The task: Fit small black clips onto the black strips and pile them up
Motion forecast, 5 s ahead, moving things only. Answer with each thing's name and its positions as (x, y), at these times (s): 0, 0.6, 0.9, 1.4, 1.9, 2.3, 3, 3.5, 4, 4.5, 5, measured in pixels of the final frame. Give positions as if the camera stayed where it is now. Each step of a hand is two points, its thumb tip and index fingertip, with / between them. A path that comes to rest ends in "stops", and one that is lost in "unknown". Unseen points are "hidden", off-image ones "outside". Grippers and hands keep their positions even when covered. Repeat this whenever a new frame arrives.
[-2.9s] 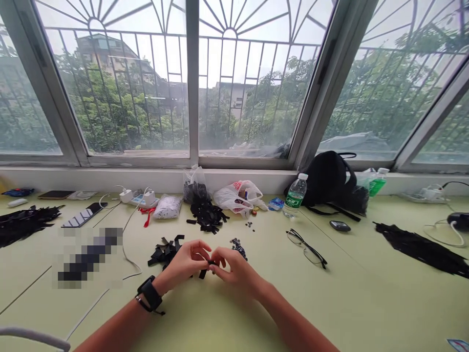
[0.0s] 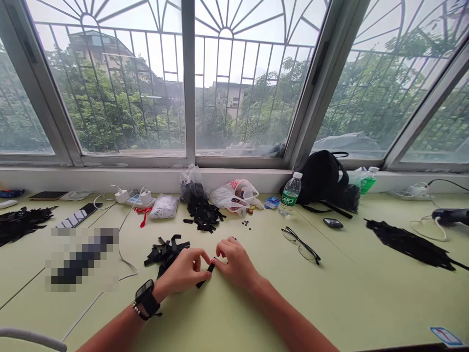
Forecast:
black fabric strip: (207, 273) (211, 274) (211, 271) (211, 269) (212, 273) (211, 270) (211, 263) (212, 255) (206, 249) (215, 237) (222, 226)
small black clip: hidden hidden (226, 253) (214, 257) (211, 262) hidden hidden hidden hidden hidden hidden
left hand: (209, 275)/(211, 268) (213, 278)/(221, 265) (213, 280)/(218, 258) (215, 280)/(217, 258) (214, 278)/(217, 258) (214, 276)/(215, 255) (208, 267)/(210, 262) (209, 261)/(215, 254) (203, 249)/(205, 253) (186, 240)/(190, 237) (180, 243)/(182, 249)
right hand: (216, 261)/(220, 261) (228, 250)/(225, 252) (229, 255)/(227, 256) (220, 260)/(217, 263) (215, 262)/(211, 270) (216, 268)/(212, 276) (218, 269)/(211, 271) (214, 251)/(217, 246) (211, 262)/(207, 259) (213, 253)/(208, 240) (213, 258)/(212, 260)

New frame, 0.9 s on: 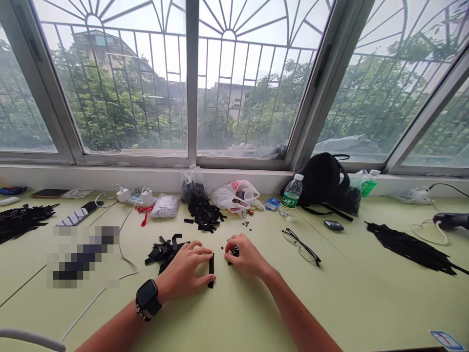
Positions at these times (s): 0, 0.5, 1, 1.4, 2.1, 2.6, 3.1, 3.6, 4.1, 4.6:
black fabric strip: (211, 271) (211, 269) (212, 272) (211, 270) (211, 263) (213, 255) (206, 249) (215, 237) (223, 226) (223, 226)
black fabric strip: hidden hidden hidden hidden hidden hidden hidden hidden (181, 244) (199, 248)
small black clip: (226, 253) (214, 257) (211, 262) hidden hidden hidden hidden hidden hidden hidden
left hand: (213, 280)/(218, 258) (214, 280)/(217, 258) (214, 278)/(217, 258) (214, 276)/(215, 255) (208, 267)/(210, 262) (210, 261)/(215, 254) (204, 249)/(206, 253) (186, 240)/(191, 236) (181, 243)/(182, 249) (200, 241)/(202, 242)
right hand: (229, 255)/(227, 256) (220, 260)/(217, 263) (215, 262)/(211, 270) (216, 267)/(212, 275) (218, 269)/(211, 271) (214, 251)/(218, 246) (211, 262)/(207, 258) (213, 253)/(208, 240) (213, 258)/(212, 260) (211, 253)/(210, 247)

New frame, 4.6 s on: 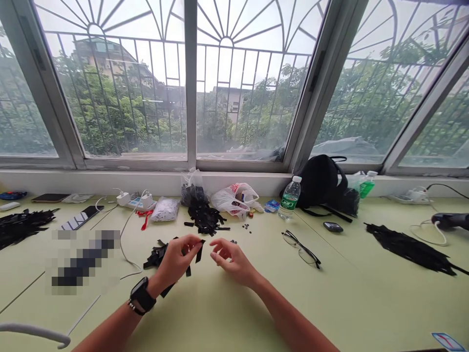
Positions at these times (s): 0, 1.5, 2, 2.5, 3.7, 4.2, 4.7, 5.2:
black fabric strip: (199, 250) (212, 250) (207, 258) (203, 249) (205, 249) (211, 248) (210, 254) (207, 257)
small black clip: hidden hidden hidden (226, 247) (211, 254) (214, 255) hidden hidden
left hand: (201, 244)/(202, 245) (206, 246)/(207, 246) (211, 256)/(210, 257) (207, 249)/(208, 249) (209, 251)/(209, 247) (206, 250)/(200, 262) (202, 255)/(197, 263) (203, 262)/(211, 255)
right hand: (212, 255)/(210, 250) (217, 249)/(217, 241) (213, 255)/(209, 254) (230, 247)/(226, 249) (212, 256)/(215, 259) (220, 246)/(223, 252) (220, 251)/(222, 256) (220, 253)/(222, 257)

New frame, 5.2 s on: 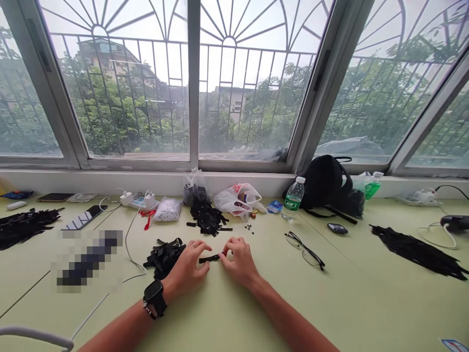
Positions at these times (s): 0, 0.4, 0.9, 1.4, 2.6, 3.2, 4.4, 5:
black fabric strip: (210, 258) (217, 257) (213, 261) (214, 261) (212, 263) (210, 266) (216, 264) (211, 269)
left hand: (205, 263)/(213, 256) (214, 270)/(223, 264) (209, 263)/(213, 267) (209, 263)/(212, 266) (211, 267)/(213, 266) (209, 267)/(212, 273) (219, 278)/(213, 283) (214, 281)/(213, 287)
right hand: (222, 254)/(225, 258) (222, 255)/(224, 259) (221, 261)/(218, 261) (220, 262)/(217, 264) (220, 263)/(217, 267) (222, 266)/(216, 272) stops

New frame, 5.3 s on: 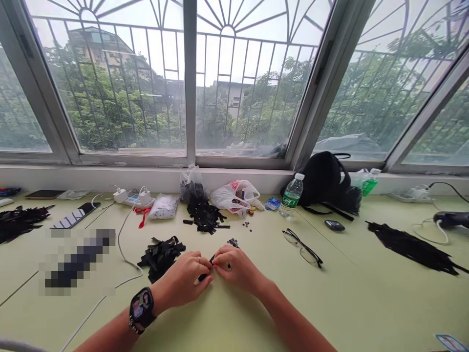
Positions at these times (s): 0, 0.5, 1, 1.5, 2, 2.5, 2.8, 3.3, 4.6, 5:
black fabric strip: (207, 268) (211, 261) (210, 260) (206, 263) (210, 254) (211, 252) (212, 251) (205, 270) (212, 270) (212, 268)
left hand: (212, 278)/(212, 283) (207, 269)/(215, 268) (208, 271)/(214, 274) (208, 271)/(215, 271) (207, 272)/(216, 266) (210, 272)/(218, 264) (208, 273)/(218, 260) (205, 267)/(213, 259) (210, 278)/(217, 256) (211, 276)/(217, 252)
right hand: (219, 266)/(213, 271) (220, 265)/(212, 270) (219, 267)/(212, 272) (218, 266)/(212, 270) (220, 264)/(213, 267) (219, 265)/(209, 259) (218, 265)/(209, 263) (218, 263)/(210, 266) (230, 246)/(230, 249) (231, 244)/(228, 248)

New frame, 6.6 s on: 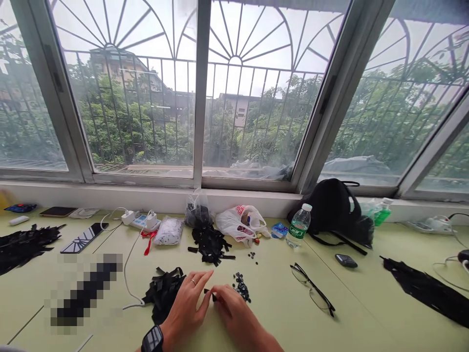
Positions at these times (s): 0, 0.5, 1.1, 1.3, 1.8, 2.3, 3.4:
left hand: (207, 294)/(217, 279) (215, 298)/(222, 292) (207, 291)/(212, 289) (207, 291)/(212, 290) (204, 292)/(211, 290) (181, 298)/(187, 279) (181, 286)/(183, 285)
right hand: (221, 303)/(213, 301) (219, 293)/(220, 286) (218, 316)/(208, 306) (218, 314)/(208, 298) (215, 304)/(213, 273) (220, 304)/(211, 298) (238, 317)/(229, 309)

